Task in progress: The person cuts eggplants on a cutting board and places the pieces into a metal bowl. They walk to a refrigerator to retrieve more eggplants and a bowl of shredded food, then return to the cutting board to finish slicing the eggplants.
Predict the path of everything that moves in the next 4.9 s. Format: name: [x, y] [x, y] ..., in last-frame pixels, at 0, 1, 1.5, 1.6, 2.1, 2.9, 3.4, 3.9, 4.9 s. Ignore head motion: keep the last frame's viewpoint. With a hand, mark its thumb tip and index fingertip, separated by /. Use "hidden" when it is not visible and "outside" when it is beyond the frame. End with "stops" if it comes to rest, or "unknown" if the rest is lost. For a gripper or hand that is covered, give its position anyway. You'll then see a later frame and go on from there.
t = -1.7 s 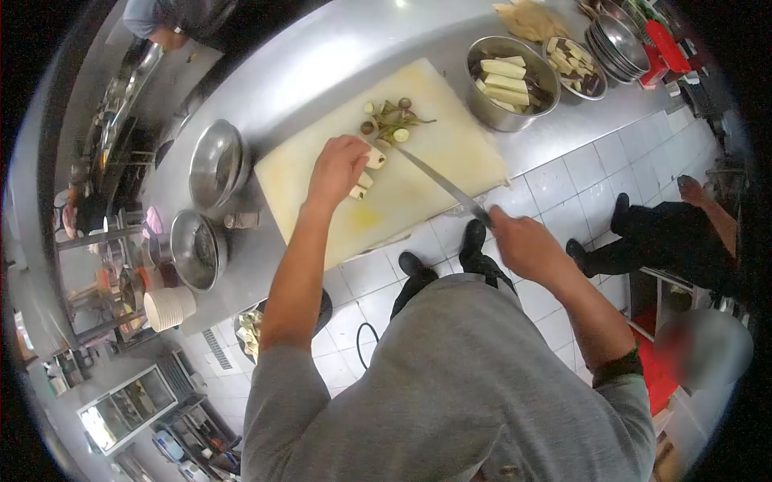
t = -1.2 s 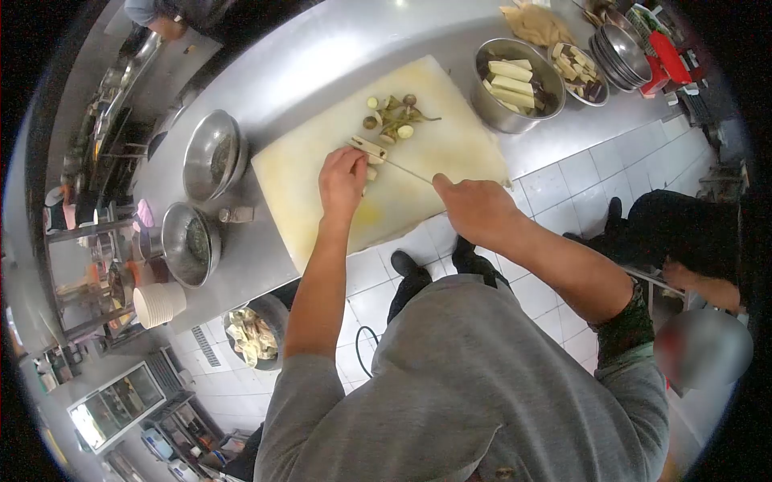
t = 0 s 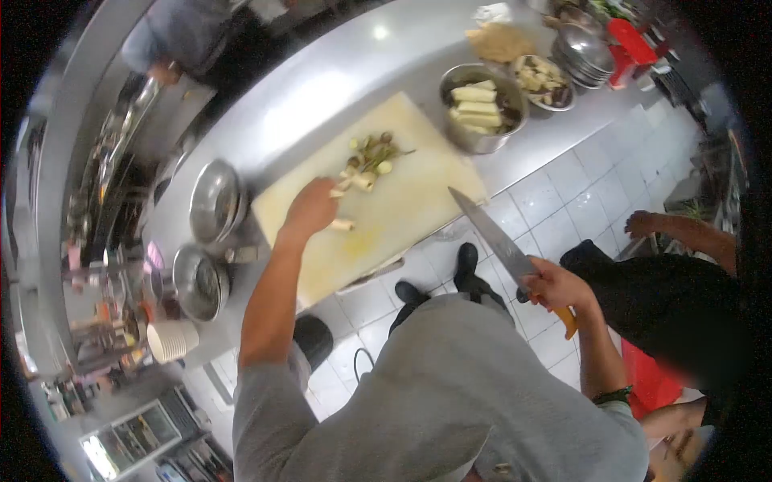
large knife with orange handle: [507, 253] [428, 226] [380, 240] [333, 283] [318, 244] [424, 216] [344, 281] [268, 301] [448, 181]
eggplant stem scraps: [375, 153] [376, 176] [297, 175] [228, 242] hidden hidden hidden hidden hidden
small round eggplant end: [386, 137] [386, 137] [386, 137] [386, 137] [386, 137] [357, 201] [300, 255] hidden hidden
left hand: [331, 198]/[335, 184] [384, 176]/[371, 166] [291, 188]/[270, 181] [224, 253]/[204, 255] [232, 402]/[238, 408] [357, 205]/[338, 188] [296, 252]/[292, 249] [225, 387]/[222, 386] [485, 98]/[484, 96]
right hand: [526, 279]/[522, 280] [439, 247]/[433, 243] [385, 259]/[378, 248] [336, 297]/[326, 285] [338, 270]/[335, 243] [443, 236]/[444, 233] [358, 287]/[355, 283] [307, 310]/[315, 300] [647, 273]/[649, 266]

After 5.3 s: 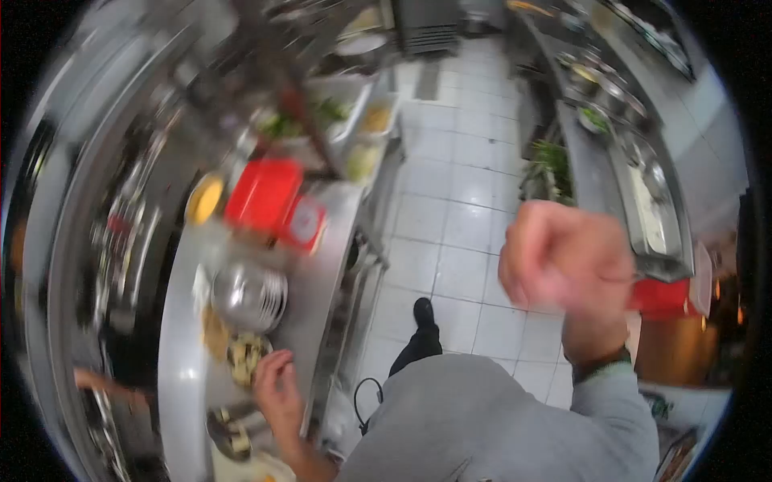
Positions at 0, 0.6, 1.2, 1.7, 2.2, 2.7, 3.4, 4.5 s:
left hand: [289, 364]/[288, 355] [466, 91]/[471, 91] [429, 48]/[430, 49] [420, 19]/[421, 20] [390, 25]/[390, 27] outside outside unknown
right hand: [539, 297]/[516, 287] [579, 3]/outside outside outside outside outside outside unknown

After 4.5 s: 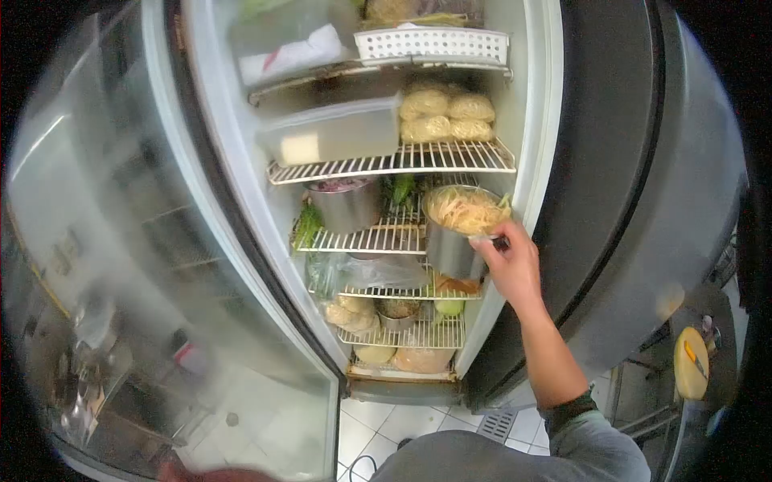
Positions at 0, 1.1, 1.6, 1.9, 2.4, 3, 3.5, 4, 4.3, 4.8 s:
steel pot of shredded food: hidden [536, 365] [535, 348] [522, 310] [473, 241] [464, 206] [460, 166] [459, 166] [465, 181] [465, 181]
curved purple eggplant: hidden hidden hidden [372, 271] [317, 291] [335, 262] [302, 312] [283, 469] outside [332, 251]
straight purple eggplant: hidden hidden hidden [390, 277] [337, 295] [352, 267] [304, 332] [294, 481] outside [351, 263]

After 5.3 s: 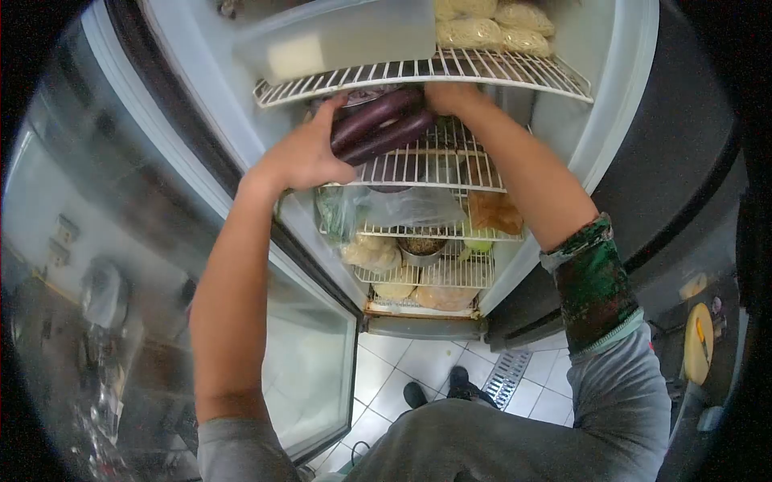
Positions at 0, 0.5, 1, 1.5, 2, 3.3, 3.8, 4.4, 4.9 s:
glass refrigerator door: [151, 313] [151, 313] [151, 313] [151, 313] [151, 313] [151, 313] [230, 392] [330, 400] hidden
steel pot of chopped red onion: [368, 104] [352, 111] [349, 120] [330, 122] [328, 117] [349, 151] hidden hidden hidden
curved purple eggplant: [374, 118] [346, 151] [339, 167] [349, 158] [353, 156] [196, 354] hidden hidden hidden
straight purple eggplant: [388, 139] [364, 178] [363, 195] [360, 186] [364, 181] [249, 356] hidden hidden hidden
pair of dark eggplants: hidden hidden hidden hidden hidden [389, 353] outside [300, 440] outside
left hand: [346, 175]/[338, 101] [306, 204]/[318, 131] [297, 220]/[311, 140] [310, 207]/[309, 139] [312, 204]/[309, 134] [305, 385]/[217, 345] unknown
right hand: [435, 93]/[430, 86] [424, 112]/[420, 98] [407, 116]/[405, 101] [399, 101]/[403, 90] [388, 94]/[395, 89] [463, 375]/[401, 327] outside [316, 432]/[310, 421] outside

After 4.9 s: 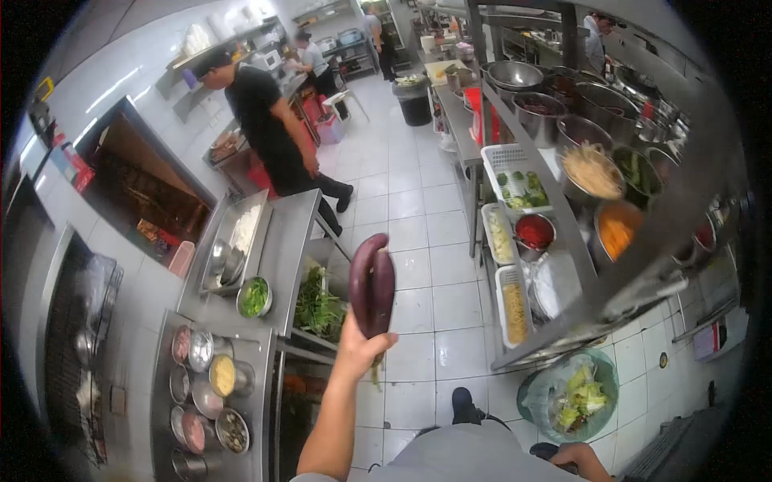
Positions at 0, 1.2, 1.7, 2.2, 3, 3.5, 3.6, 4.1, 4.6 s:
curved purple eggplant: [361, 283] [335, 133] [383, 84] [411, 67] [444, 60] [449, 60] [450, 58] [439, 53] [441, 54]
straight purple eggplant: [381, 292] [342, 138] [388, 90] [415, 73] [445, 66] stops
pair of dark eggplants: [546, 453] [398, 122] [443, 80] [477, 62] [478, 71] stops
left hand: [392, 340]/[371, 275] [339, 132]/[339, 134] [377, 85]/[381, 82] [404, 67]/[409, 65] [434, 62]/[442, 56] [442, 59]/[448, 58] [445, 57]/[450, 56] [434, 69]/[439, 67] [439, 60]/[443, 56]
right hand: [548, 468]/[559, 467] [390, 118]/[399, 112] [423, 78]/[437, 75] [464, 60]/[474, 57] [467, 68]/[474, 65] [436, 72]/[439, 73] [433, 72]/[436, 74] [426, 70]/[427, 72] [424, 69]/[427, 71]

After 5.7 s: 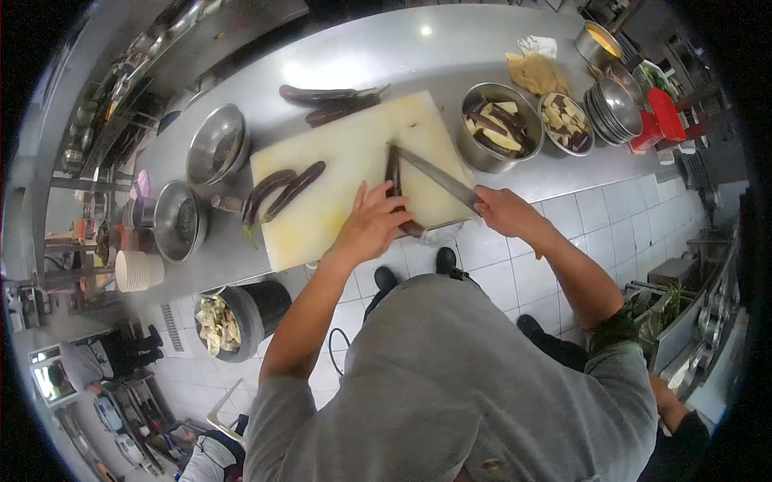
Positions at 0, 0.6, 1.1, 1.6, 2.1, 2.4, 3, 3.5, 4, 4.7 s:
large knife with orange handle: [446, 182] [447, 200] [432, 174] [437, 200] [425, 167] [412, 220] [416, 228] [407, 228] [401, 225] [399, 218]
long purple eggplant: [394, 190] [381, 191] [366, 172] [373, 187] [370, 186] [366, 190] [371, 190] [373, 188] [382, 146] [382, 146]
eggplant stem end: hidden hidden hidden hidden [411, 146] [371, 156] stops
left hand: [392, 225]/[407, 210] [364, 224]/[350, 201] [352, 207]/[341, 185] [360, 212]/[350, 204] [362, 212]/[355, 215] [360, 217]/[352, 224] [361, 217]/[351, 220] [361, 217]/[352, 214] [348, 227]/[346, 213] [346, 235]/[343, 223]
right hand: [478, 206]/[479, 200] [488, 242]/[491, 234] [468, 208]/[464, 197] [468, 245]/[468, 232] [447, 196]/[445, 188] [461, 254]/[458, 241] [463, 266]/[459, 251] [447, 257]/[444, 244] [451, 250]/[444, 237] [447, 246]/[438, 232]

